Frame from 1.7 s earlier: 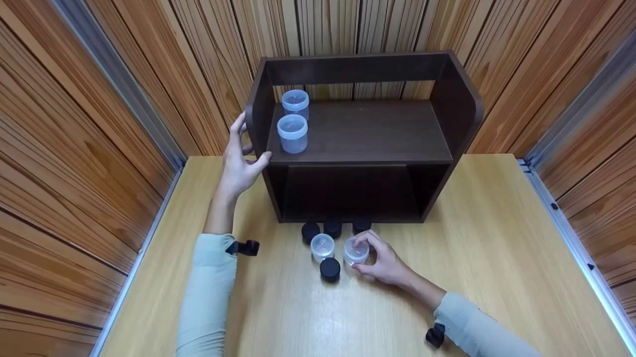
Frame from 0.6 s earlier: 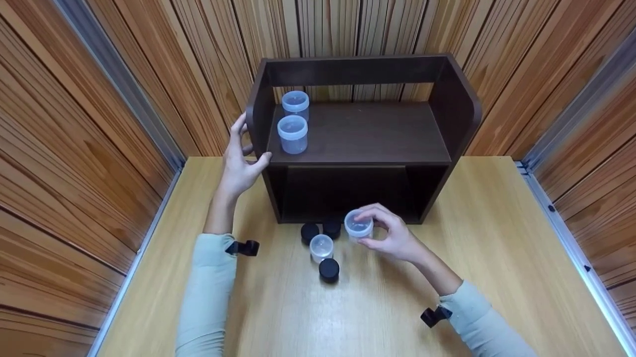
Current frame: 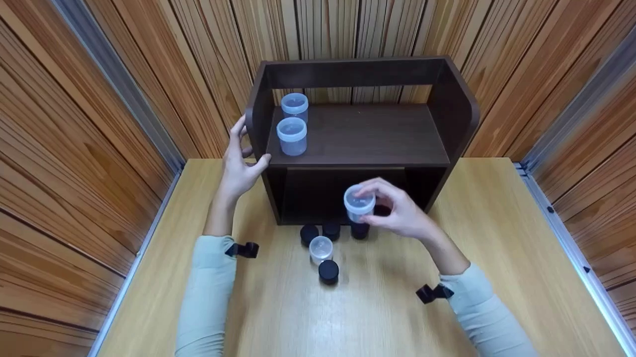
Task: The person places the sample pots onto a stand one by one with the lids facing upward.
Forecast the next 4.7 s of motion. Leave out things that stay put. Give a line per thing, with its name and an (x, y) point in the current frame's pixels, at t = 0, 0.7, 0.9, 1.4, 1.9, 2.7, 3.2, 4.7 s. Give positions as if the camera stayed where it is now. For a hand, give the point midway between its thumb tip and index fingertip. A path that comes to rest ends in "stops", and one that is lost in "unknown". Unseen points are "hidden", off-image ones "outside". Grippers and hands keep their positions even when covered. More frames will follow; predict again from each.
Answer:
translucent plastic sample pot: (359, 203) (356, 151) (356, 137) (346, 110) (338, 93) (335, 106) stops
right hand: (363, 210) (360, 155) (358, 140) (347, 112) (340, 95) (335, 106) (335, 111) (347, 107)

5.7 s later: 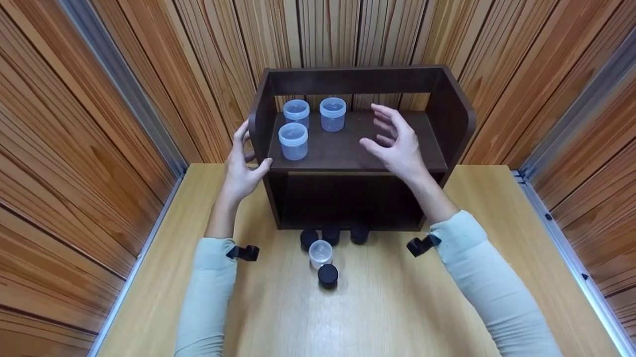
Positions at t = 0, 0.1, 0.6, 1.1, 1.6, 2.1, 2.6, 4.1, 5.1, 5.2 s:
right hand: (371, 124) (372, 127) (385, 146) (392, 168) (392, 192) (381, 216) (367, 228) (331, 259) (325, 259) (324, 259)

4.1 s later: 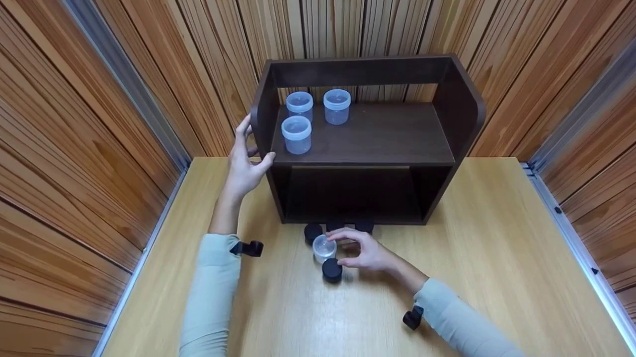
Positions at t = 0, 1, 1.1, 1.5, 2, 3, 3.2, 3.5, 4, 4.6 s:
translucent plastic sample pot: (324, 249) (325, 249) (325, 249) (326, 249) (334, 248) (341, 250) (341, 249) (342, 247) (347, 238) (353, 218)
right hand: (336, 253) (329, 253) (328, 253) (329, 253) (336, 253) (347, 256) (348, 256) (349, 254) (353, 245) (360, 224)

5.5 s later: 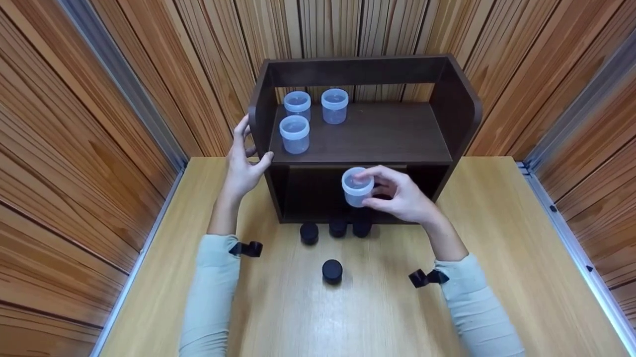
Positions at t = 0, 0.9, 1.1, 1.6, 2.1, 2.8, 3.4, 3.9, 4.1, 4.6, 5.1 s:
translucent plastic sample pot: (358, 186) (349, 138) (345, 131) (338, 127) stops
right hand: (365, 192) (354, 143) (351, 136) (343, 130) (342, 132) (340, 135) (343, 131) (357, 131) (362, 138) (372, 157) (372, 188)

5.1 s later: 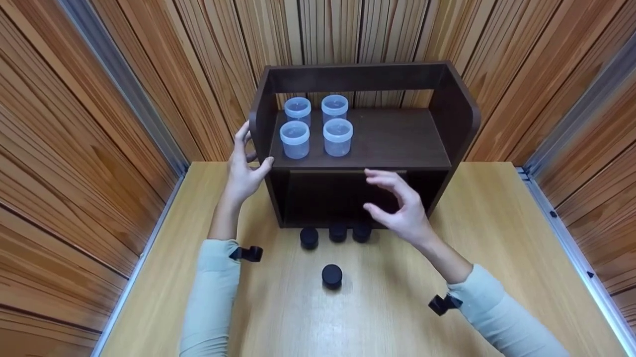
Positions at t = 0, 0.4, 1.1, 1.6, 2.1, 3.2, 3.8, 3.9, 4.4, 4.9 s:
small black sample pot: (332, 277) (332, 277) (332, 277) (332, 277) (332, 277) (333, 277) (333, 276) (334, 276) (342, 266) (357, 245)
right hand: (371, 194) (368, 211) (354, 249) (347, 267) (338, 279) (336, 283) (337, 283) (339, 282) (346, 271) (362, 250)

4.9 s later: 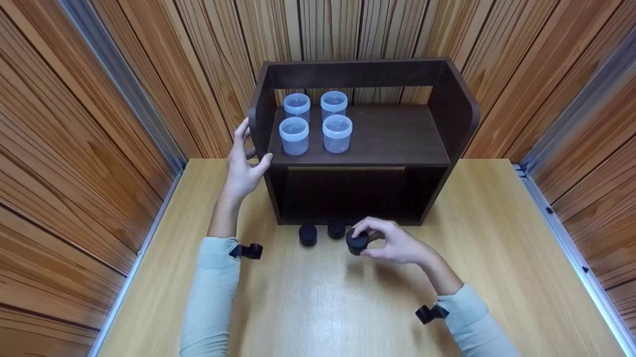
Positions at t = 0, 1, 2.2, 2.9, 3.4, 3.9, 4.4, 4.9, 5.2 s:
small black sample pot: (357, 241) (389, 181) (386, 97) (373, 101) (372, 111) stops
right hand: (361, 246) (394, 187) (388, 98) (377, 100) (373, 109) (373, 109) (375, 109) (379, 114) (381, 118)

